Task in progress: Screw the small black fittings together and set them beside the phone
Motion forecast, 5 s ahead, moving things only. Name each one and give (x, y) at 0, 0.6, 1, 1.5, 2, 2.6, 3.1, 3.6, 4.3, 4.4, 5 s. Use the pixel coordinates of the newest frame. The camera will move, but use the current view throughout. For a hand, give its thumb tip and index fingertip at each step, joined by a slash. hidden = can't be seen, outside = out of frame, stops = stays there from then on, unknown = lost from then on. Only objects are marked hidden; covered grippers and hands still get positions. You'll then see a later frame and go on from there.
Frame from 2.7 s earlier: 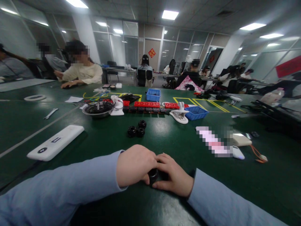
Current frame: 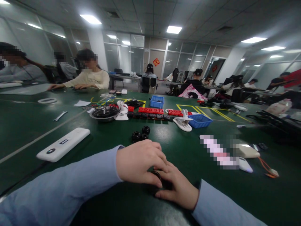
black threaded fitting body: hidden (155, 181) (156, 183) (158, 182) (158, 183) hidden hidden (157, 187) (155, 180) (154, 181) (145, 182)
black ring nut: hidden (156, 185) (157, 187) hidden hidden hidden hidden hidden (155, 182) (154, 184) (150, 184)
left hand: (162, 188)/(168, 175) (152, 190)/(162, 181) (152, 192)/(157, 184) (154, 194)/(160, 182) (159, 198)/(155, 180) (163, 196)/(151, 178) (168, 188)/(151, 175) (173, 175)/(147, 172) (153, 210)/(155, 171) (153, 204)/(155, 173) (152, 198)/(153, 180)

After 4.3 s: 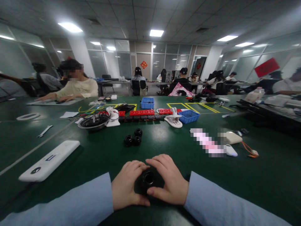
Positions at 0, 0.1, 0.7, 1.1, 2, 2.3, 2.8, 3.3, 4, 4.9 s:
black threaded fitting body: (149, 179) (148, 180) (140, 184) (142, 179) (147, 172) (147, 171) (147, 171) (147, 171) (147, 171) (147, 165)
black ring nut: (149, 181) (148, 183) (145, 185) (146, 180) (170, 146) (167, 155) (165, 166) (166, 174) (164, 175) hidden
left hand: (150, 209)/(150, 170) (150, 203)/(149, 173) (149, 197)/(148, 180) (148, 191)/(147, 176) (149, 184)/(149, 169) (148, 184)/(149, 169) (150, 183)/(149, 168) (150, 184)/(149, 169) (151, 184)/(146, 168) (148, 178)/(147, 163)
right hand: (148, 195)/(145, 163) (143, 199)/(142, 166) (142, 196)/(142, 177) (141, 189)/(140, 172) (166, 149)/(170, 139) (163, 160)/(167, 153) (164, 171)/(169, 166) (163, 189)/(158, 169) (160, 192)/(156, 168) (146, 174)/(144, 163)

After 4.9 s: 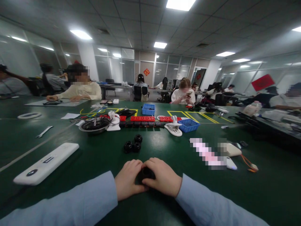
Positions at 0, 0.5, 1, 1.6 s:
black threaded fitting body: (145, 173) (150, 167) (156, 158) (163, 153)
left hand: (146, 187)/(146, 171) (146, 188)/(145, 162) (147, 188)/(146, 163) (147, 188)/(147, 164)
right hand: (144, 183)/(143, 171) (147, 174)/(147, 163) (152, 163)/(153, 156) (160, 155)/(162, 149)

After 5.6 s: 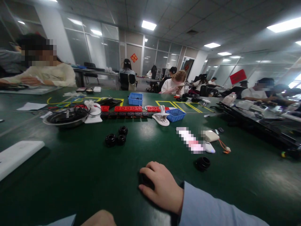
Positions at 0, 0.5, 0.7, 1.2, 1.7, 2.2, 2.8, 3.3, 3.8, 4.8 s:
black ring nut: (146, 180) (148, 180) (151, 182) (154, 176) (223, 138) (206, 159) stops
right hand: (141, 188)/(139, 174) (142, 190)/(141, 171) (143, 186)/(146, 182) (152, 172)/(152, 177) (220, 138)/(232, 139) (202, 163)/(200, 154) (202, 163)/(199, 153) (202, 162)/(200, 152) (203, 164)/(200, 153) (204, 165)/(200, 152)

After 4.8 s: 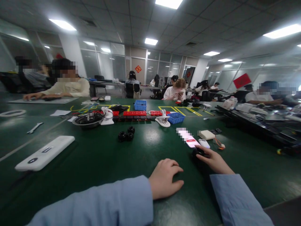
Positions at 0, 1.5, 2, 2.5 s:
left hand: (183, 184)/(183, 171) (201, 159)/(194, 156) (203, 160)/(194, 156) (204, 161)/(195, 157)
right hand: (197, 154)/(195, 146) (196, 155)/(203, 153) unknown

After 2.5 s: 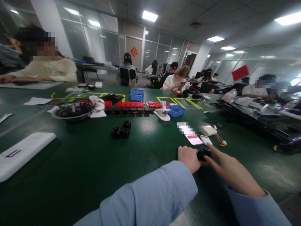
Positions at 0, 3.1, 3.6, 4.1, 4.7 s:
black threaded fitting body: (202, 156) (213, 160) (209, 156) (206, 156) hidden
black ring nut: (205, 154) (215, 160) (209, 153) hidden hidden
left hand: (210, 162)/(198, 157) (212, 154)/(209, 155) (212, 153)/(206, 151) (209, 153)/(201, 151) outside/(175, 189)

